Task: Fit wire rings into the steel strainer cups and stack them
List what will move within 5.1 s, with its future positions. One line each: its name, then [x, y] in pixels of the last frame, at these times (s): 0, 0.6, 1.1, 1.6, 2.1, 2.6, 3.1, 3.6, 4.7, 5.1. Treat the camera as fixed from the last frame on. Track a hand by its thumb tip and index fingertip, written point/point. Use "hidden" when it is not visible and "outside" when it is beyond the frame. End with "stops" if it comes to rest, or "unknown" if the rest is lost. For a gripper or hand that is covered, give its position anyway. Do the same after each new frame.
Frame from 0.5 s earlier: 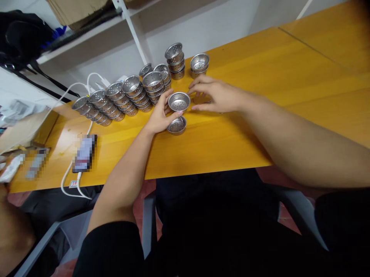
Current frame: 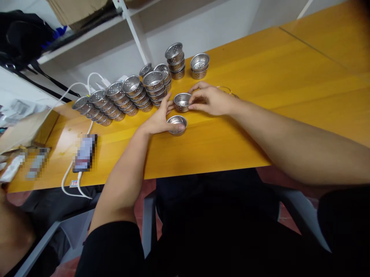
steel strainer cup: [182, 102] [197, 93] [194, 96] [191, 100] [191, 100] [191, 100] [191, 100] [191, 100] [181, 110] [183, 112]
steel strainer cup: [177, 125] [175, 112] [178, 104] [177, 104] [177, 105] [176, 102] [178, 102] [180, 104] stops
steel strainer cup: [199, 74] [199, 74] [199, 74] [199, 74] [199, 74] [199, 74] [199, 74] [199, 74] [200, 75] [190, 72]
pile of wire rings: [210, 105] [221, 99] stops
left hand: [182, 131]/[175, 93] [180, 125]/[176, 104] [184, 119]/[176, 95] [184, 119]/[177, 95] [184, 119]/[177, 96] [181, 116]/[173, 93] [180, 113]/[174, 93] [184, 116]/[178, 97] [184, 117]/[175, 91] [184, 113]/[170, 81]
right hand: [184, 111]/[187, 107] [199, 103]/[204, 98] [185, 111]/[178, 107] [178, 115]/[181, 107] [181, 109]/[189, 103] [208, 99]/[208, 96] [185, 115]/[177, 87] [185, 111]/[185, 108] [203, 77]/[204, 69] [196, 77]/[197, 74]

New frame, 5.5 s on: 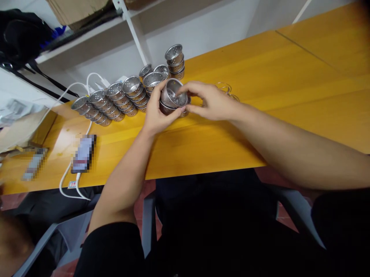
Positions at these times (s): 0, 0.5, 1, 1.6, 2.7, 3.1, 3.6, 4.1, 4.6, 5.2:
steel strainer cup: [183, 113] [183, 113] [183, 113] [183, 113] [183, 113] [183, 113] [188, 107] [191, 103] stops
steel strainer cup: [183, 105] [183, 105] [183, 105] [183, 105] [183, 105] [183, 105] [187, 102] [191, 97] stops
steel strainer cup: [173, 93] [172, 93] [173, 93] [165, 96] [185, 96] [185, 97] [187, 92] [190, 88] stops
steel strainer cup: [168, 107] [166, 105] [167, 105] [158, 106] [167, 110] [169, 112] [171, 110] [172, 102] [174, 104] [176, 103]
left hand: [183, 111]/[171, 81] [179, 110]/[172, 80] [180, 109]/[175, 80] [175, 109]/[163, 93] [180, 116]/[174, 86] [183, 117]/[182, 92] [183, 124]/[174, 87] [183, 118]/[174, 89] [182, 117]/[177, 92] [184, 116]/[180, 92]
right hand: [176, 115]/[167, 100] [176, 106]/[180, 98] [177, 105]/[175, 98] [206, 99]/[210, 97] [186, 109]/[184, 106] [187, 113]/[179, 108] [186, 107]/[184, 106] [183, 103]/[174, 90] [176, 115]/[178, 109] [174, 117]/[182, 109]

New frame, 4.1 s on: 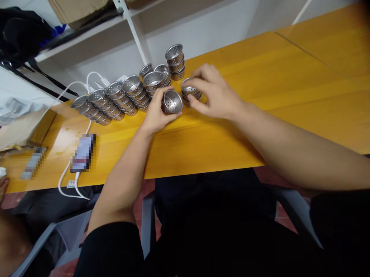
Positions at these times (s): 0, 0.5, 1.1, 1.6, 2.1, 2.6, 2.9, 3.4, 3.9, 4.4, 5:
steel strainer cup: [190, 102] [190, 102] [190, 102] [190, 102] [190, 102] [190, 102] [190, 102] [190, 102] [192, 103] [194, 98] [195, 96]
steel strainer cup: [190, 97] [190, 97] [190, 97] [190, 97] [190, 97] [190, 97] [190, 97] [190, 97] [191, 97] [193, 92] [195, 91]
steel strainer cup: [190, 88] [192, 86] [192, 86] [192, 86] [192, 86] [192, 86] [192, 86] [192, 86] [191, 90] [193, 85] [196, 82]
steel strainer cup: [172, 102] [174, 103] [176, 102] [175, 102] [175, 96] [178, 89] [192, 75] [191, 79] [193, 80] [194, 74] [196, 73]
left hand: [183, 117]/[174, 89] [182, 117]/[177, 92] [184, 116]/[180, 92] [185, 115]/[174, 92] [180, 110]/[171, 85] [177, 103]/[170, 78] [183, 112]/[175, 84] [188, 117]/[186, 88] [189, 119]/[187, 91] [192, 122]/[187, 97] [189, 120]/[185, 99]
right hand: [183, 103]/[174, 89] [176, 114]/[178, 109] [174, 117]/[182, 109] [182, 95]/[189, 91] [206, 98]/[218, 94] [180, 106]/[176, 103] [188, 85]/[188, 87] [183, 93]/[184, 91] [183, 97]/[186, 94] [185, 92]/[186, 82] [177, 80]/[166, 75]

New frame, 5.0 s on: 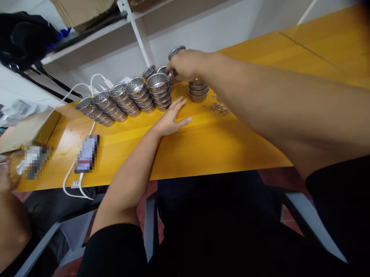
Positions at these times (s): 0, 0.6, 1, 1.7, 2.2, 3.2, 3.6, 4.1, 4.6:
steel strainer cup: [165, 72] [169, 32] [180, 98] [178, 102] [180, 104] [183, 106] [188, 100] [209, 55] [199, 67]
left hand: [191, 121]/[187, 100] [190, 119]/[183, 97] [187, 114]/[177, 82] [186, 115]/[179, 88] [189, 119]/[183, 92] [188, 116]/[181, 99] [184, 113]/[183, 98] [186, 114]/[182, 99] [187, 115]/[182, 101]
right hand: [180, 81]/[168, 76] [176, 50]/[171, 44] [178, 114]/[184, 112] [178, 112]/[185, 108] [180, 113]/[187, 108] [214, 109]/[220, 106] [192, 116]/[184, 98] [200, 69]/[196, 66] [193, 81]/[192, 79]

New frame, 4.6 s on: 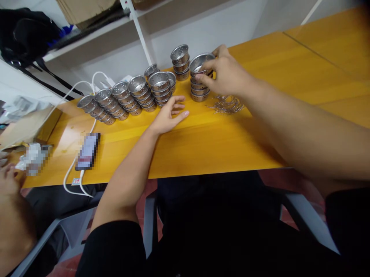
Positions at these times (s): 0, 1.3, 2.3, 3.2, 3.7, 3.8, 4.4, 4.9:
steel strainer cup: [202, 66] [223, 41] stops
nested pair of steel strainer cups: [180, 55] [180, 55] [197, 88] [187, 113] [185, 122] [183, 127] [180, 138] [180, 138]
steel strainer cup: [182, 68] [182, 68] [182, 68] [184, 77] [199, 105] [196, 108] [183, 107] [182, 101]
steel strainer cup: [182, 75] [182, 75] [182, 75] [184, 86] [195, 113] [194, 116] [187, 119] [187, 119]
left hand: [189, 114]/[184, 100] [188, 117]/[185, 102] [189, 116]/[185, 102] [193, 126]/[187, 108] [190, 114]/[186, 103] [187, 111]/[187, 102] [189, 120]/[184, 100] [191, 115]/[183, 91]
right hand: [196, 80]/[194, 77] [188, 72]/[188, 42] [200, 100]/[203, 96] [187, 90]/[187, 86] [200, 123]/[204, 120] [197, 127]/[200, 123] [182, 113]/[193, 108] [181, 111]/[187, 104]

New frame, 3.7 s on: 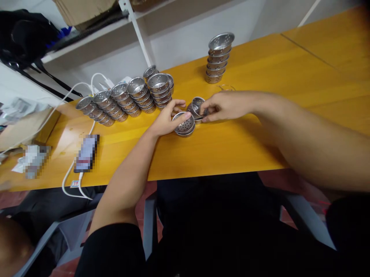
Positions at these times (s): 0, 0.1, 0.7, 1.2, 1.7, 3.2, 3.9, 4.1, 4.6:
nested pair of steel strainer cups: [184, 124] [182, 128] [179, 139] stops
steel strainer cup: [198, 107] [195, 110] [183, 109] [181, 102] [182, 103] [192, 97] stops
steel strainer cup: [194, 115] [193, 118] [186, 120] [186, 120] [186, 120] [182, 109] stops
left hand: [189, 115]/[185, 104] [186, 113]/[186, 103] [188, 122]/[183, 101] [190, 116]/[182, 93] [190, 118]/[181, 94] [187, 122]/[179, 98] [186, 119]/[181, 97] stops
right hand: [199, 124]/[203, 121] [196, 129]/[199, 124] [181, 115]/[192, 110] [179, 112]/[186, 106] [186, 105]/[193, 101] [192, 98]/[187, 95] [186, 118]/[178, 112] [186, 120]/[184, 118] [180, 117]/[187, 111]

